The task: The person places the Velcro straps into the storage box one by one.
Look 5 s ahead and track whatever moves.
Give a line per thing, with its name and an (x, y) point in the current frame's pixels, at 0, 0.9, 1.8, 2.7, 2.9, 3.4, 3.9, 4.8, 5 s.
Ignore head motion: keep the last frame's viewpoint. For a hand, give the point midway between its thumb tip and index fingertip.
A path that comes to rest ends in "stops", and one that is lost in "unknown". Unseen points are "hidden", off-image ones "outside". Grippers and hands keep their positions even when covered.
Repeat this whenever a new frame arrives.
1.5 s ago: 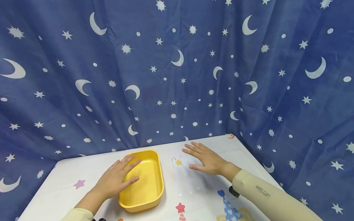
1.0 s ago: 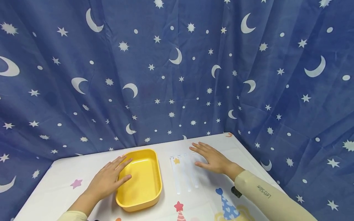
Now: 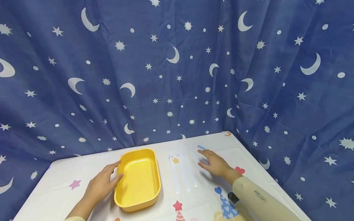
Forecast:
left hand: (121, 167) (119, 170) (117, 173) stops
right hand: (198, 157) (198, 164) stops

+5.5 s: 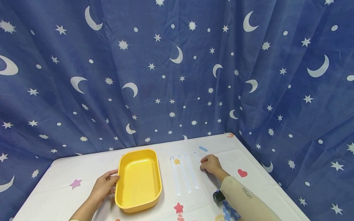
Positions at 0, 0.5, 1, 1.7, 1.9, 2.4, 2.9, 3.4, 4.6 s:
white Velcro strap: (201, 169) (201, 169) (201, 169) (201, 169) (201, 169) (200, 169) (199, 170) (198, 170) (193, 171)
right hand: (201, 166) (201, 165) (200, 165) (200, 164) (201, 164) (200, 163) (199, 164) (196, 162) (191, 160)

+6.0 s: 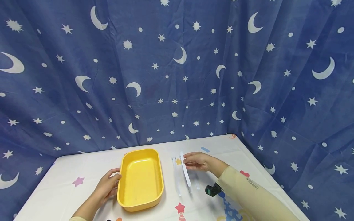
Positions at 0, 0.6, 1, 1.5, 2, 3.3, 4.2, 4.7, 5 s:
white Velcro strap: (184, 168) (179, 168) (175, 167) (169, 167) (164, 169) (148, 176) (140, 181) (138, 183) (137, 184)
right hand: (182, 160) (177, 160) (173, 158) (167, 158) (161, 159) (146, 168) (138, 174) (137, 176) (137, 177)

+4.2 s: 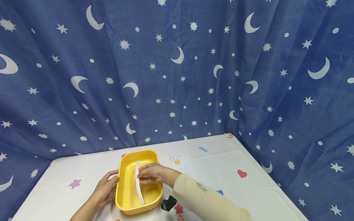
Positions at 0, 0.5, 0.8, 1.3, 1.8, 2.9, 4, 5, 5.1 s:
white Velcro strap: (138, 182) (136, 184) (135, 185) (134, 187) (131, 187) stops
right hand: (136, 175) (135, 177) (135, 178) (133, 181) (131, 183) (130, 183) (128, 182) (178, 151) (183, 152)

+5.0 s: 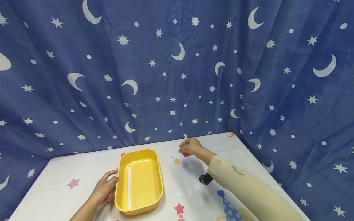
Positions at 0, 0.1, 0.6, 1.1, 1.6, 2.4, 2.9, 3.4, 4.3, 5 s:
right hand: (179, 150) (183, 151) (191, 159) (189, 164) stops

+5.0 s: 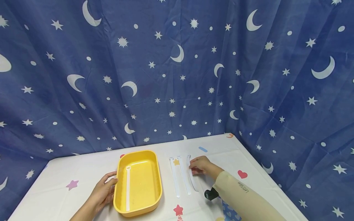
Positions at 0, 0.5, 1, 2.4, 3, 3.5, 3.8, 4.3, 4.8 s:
white Velcro strap: (190, 172) (190, 173) (189, 173) (177, 172) (171, 173) (165, 173) (163, 174) (159, 175) (155, 177)
right hand: (189, 166) (189, 165) (187, 164) (176, 163) (169, 164) (164, 164) (162, 165) (158, 167) (153, 168)

